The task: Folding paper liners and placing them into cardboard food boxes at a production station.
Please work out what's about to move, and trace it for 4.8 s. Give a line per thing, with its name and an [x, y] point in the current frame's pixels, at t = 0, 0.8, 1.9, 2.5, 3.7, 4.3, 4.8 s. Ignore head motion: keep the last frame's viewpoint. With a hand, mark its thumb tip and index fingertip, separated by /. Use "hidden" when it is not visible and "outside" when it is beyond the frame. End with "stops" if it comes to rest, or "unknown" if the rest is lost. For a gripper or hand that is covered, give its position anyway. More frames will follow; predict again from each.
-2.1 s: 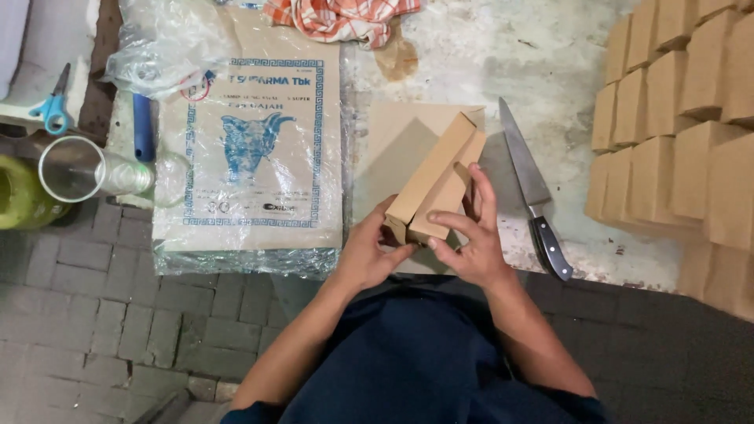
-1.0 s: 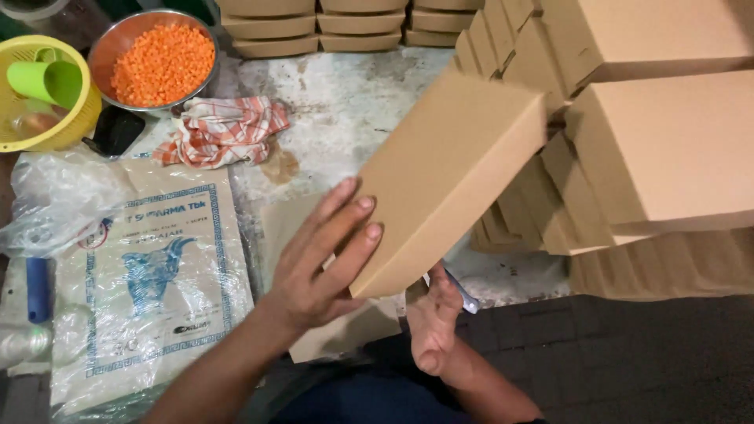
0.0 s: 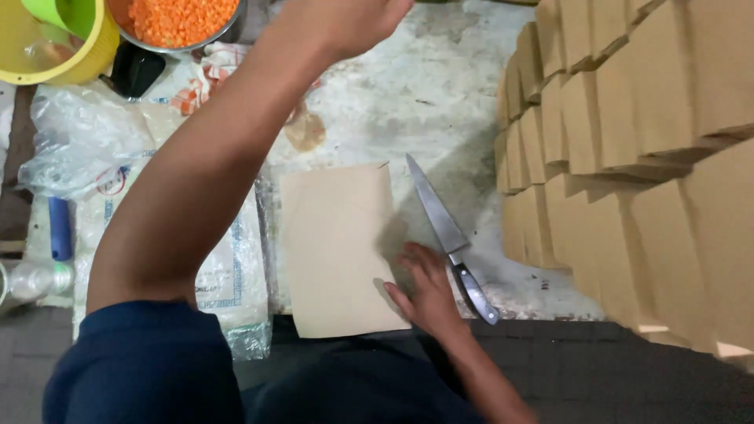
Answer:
brown cardboard food box: hidden hidden [250, 167] [296, 360] [331, 210] [349, 198] [294, 190]
small paper liner: hidden [324, 183] [168, 271] [185, 296] [218, 270] [234, 247] [308, 227]
right hand: [386, 280]/[398, 253] [398, 147]/[425, 105] [311, 203]/[323, 163] [361, 254]/[360, 219] [392, 237]/[398, 191] [396, 220]/[409, 191] [378, 223]/[373, 203]

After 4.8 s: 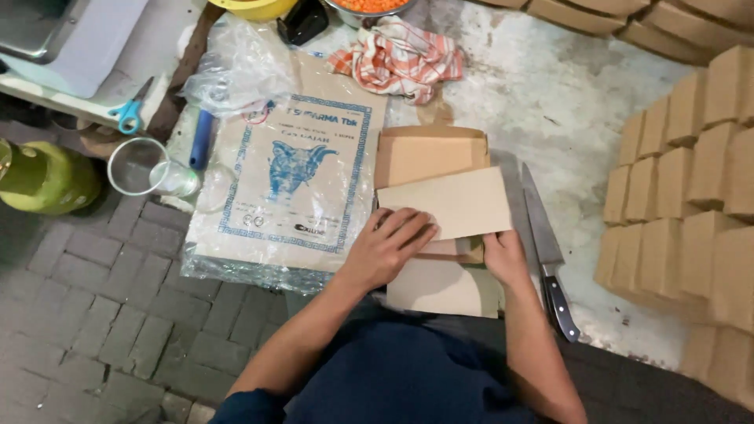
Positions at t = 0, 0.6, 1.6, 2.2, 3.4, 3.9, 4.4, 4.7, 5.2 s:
brown cardboard food box: [432, 171] [440, 184] [438, 193] [437, 195] [434, 195] [433, 195] [432, 196] stops
small paper liner: [445, 205] [462, 227] [429, 230] [430, 232] [432, 230] [431, 228] [429, 232] stops
left hand: [420, 239]/[431, 228] [416, 231]/[428, 221] [392, 209]/[383, 192] [397, 209]/[398, 198] [392, 211]/[397, 201] [397, 241]/[395, 222] [387, 244]/[383, 212] [398, 254]/[393, 217] [386, 248]/[381, 220]
right hand: [488, 223]/[486, 204] [501, 247]/[499, 216] [469, 247]/[484, 265] [460, 254]/[474, 265] [470, 244]/[478, 253] [472, 242]/[474, 225] [476, 250]/[466, 220] [466, 249]/[467, 219] [473, 250]/[472, 223]

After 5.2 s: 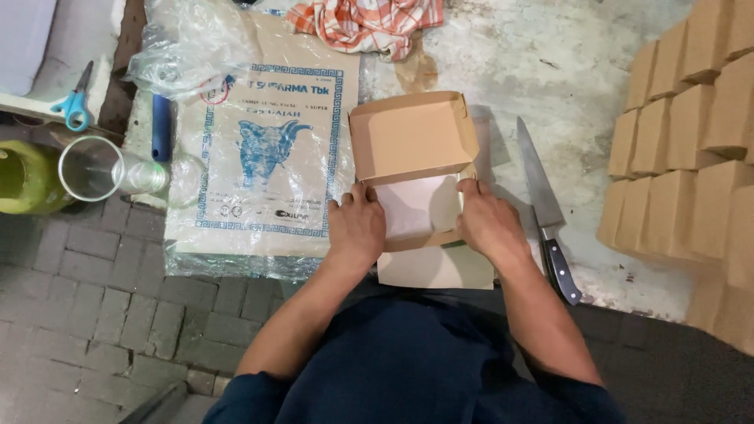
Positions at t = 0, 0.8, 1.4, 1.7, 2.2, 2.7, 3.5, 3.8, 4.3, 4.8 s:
brown cardboard food box: [413, 170] [418, 167] [419, 167] [424, 166] [456, 195] [431, 203] [445, 186] [435, 167] outside hidden
left hand: [374, 224]/[367, 195] [380, 227]/[380, 192] [385, 217]/[368, 176] [375, 127]/[351, 125] [419, 249]/[421, 190] [415, 263]/[413, 196] [438, 255]/[422, 198] [416, 227]/[394, 169] outside unknown
right hand: [465, 219]/[464, 190] [460, 225]/[459, 191] [453, 221]/[466, 172] [457, 240]/[506, 182] [489, 198]/[517, 176] [420, 251]/[426, 222] [427, 265]/[450, 215] [455, 259]/[490, 216] [484, 248]/[496, 225] [487, 244]/[497, 225]

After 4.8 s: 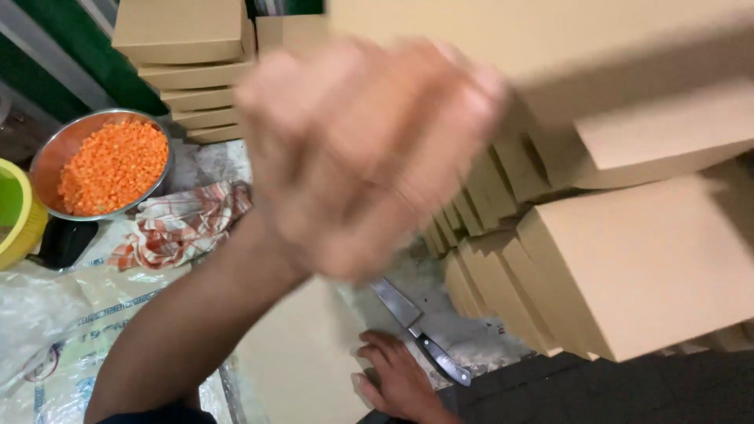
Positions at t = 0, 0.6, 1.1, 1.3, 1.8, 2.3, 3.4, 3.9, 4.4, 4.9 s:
brown cardboard food box: [542, 53] [694, 276] hidden hidden hidden hidden hidden hidden hidden hidden
brown cardboard food box: [180, 28] [180, 28] [190, 30] [194, 30] [184, 37] [360, 322] [85, 373] [62, 372] stops
large brown paper sheet: [300, 353] [300, 353] [300, 353] [300, 353] [300, 353] [300, 353] [300, 353] [309, 342] [320, 335] [315, 335]
left hand: [460, 119]/[465, 83] outside/[735, 405] [256, 96]/[257, 44] [186, 76]/[159, 6] [184, 60]/[175, 32] [323, 372]/[311, 346] outside outside/[275, 409] [275, 402]/[268, 389] [275, 403]/[274, 377]
right hand: [358, 377]/[359, 354] [363, 382]/[367, 358] [358, 383]/[356, 366] [358, 379]/[357, 365] [358, 374]/[358, 362] [355, 384]/[405, 293] outside/[341, 380] [377, 401]/[366, 393] [357, 365]/[366, 337] [355, 360]/[365, 327]

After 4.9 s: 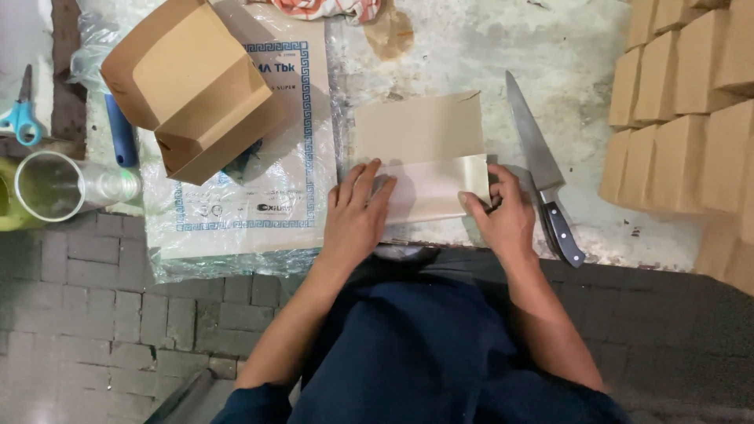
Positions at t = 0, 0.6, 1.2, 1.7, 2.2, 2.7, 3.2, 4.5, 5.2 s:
large brown paper sheet: [421, 160] [419, 157] [424, 160] [423, 167] [437, 185] [440, 192] [439, 175] [439, 166] [442, 168]
left hand: [385, 204]/[393, 179] [403, 217]/[401, 183] [391, 230]/[382, 178] [407, 248]/[398, 203] [395, 246]/[410, 239] [379, 228]/[396, 216] [385, 210]/[389, 203] [419, 199]/[413, 163] [404, 216]/[405, 169]
right hand: [466, 197]/[493, 169] [424, 219]/[443, 189] [491, 209]/[514, 183] [475, 220]/[500, 184] [500, 206]/[497, 175] [489, 206]/[482, 196] [495, 197]/[498, 189] [450, 193]/[477, 163] [528, 185]/[554, 145]

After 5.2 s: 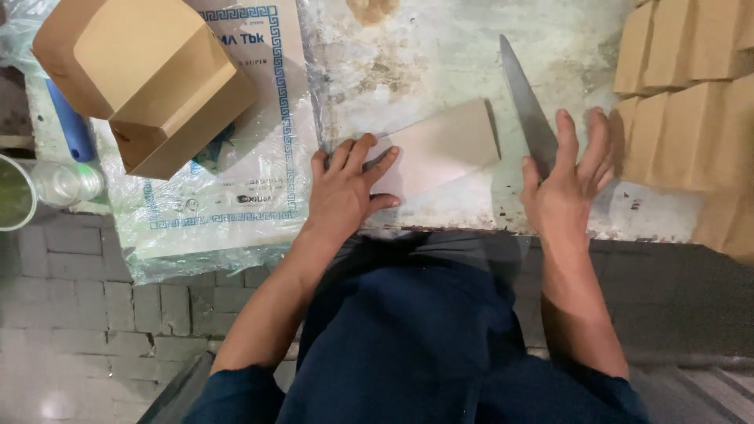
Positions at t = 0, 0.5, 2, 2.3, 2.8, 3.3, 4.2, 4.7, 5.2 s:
large brown paper sheet: [434, 152] [383, 127] [412, 147] [417, 157] [423, 159] [432, 157] [443, 189] [441, 189] [433, 165]
black-handled kitchen knife: [543, 147] [541, 168] [508, 277] [495, 268] [458, 235] [464, 221] [471, 219] [532, 217] [527, 209]
left hand: [395, 203]/[394, 152] [417, 208]/[403, 148] [444, 204]/[435, 165] [445, 221]/[439, 178] [474, 202]/[463, 146] [477, 208]/[465, 148] [472, 193]/[465, 136] [470, 229]/[470, 171] [419, 231]/[426, 214]
right hand: [526, 165]/[557, 121] [535, 205]/[552, 190] [516, 323]/[524, 303] [500, 306]/[508, 290] [462, 276]/[468, 263] [459, 261]/[469, 249] [460, 258]/[470, 246] [513, 253]/[515, 248] [512, 247]/[513, 243]

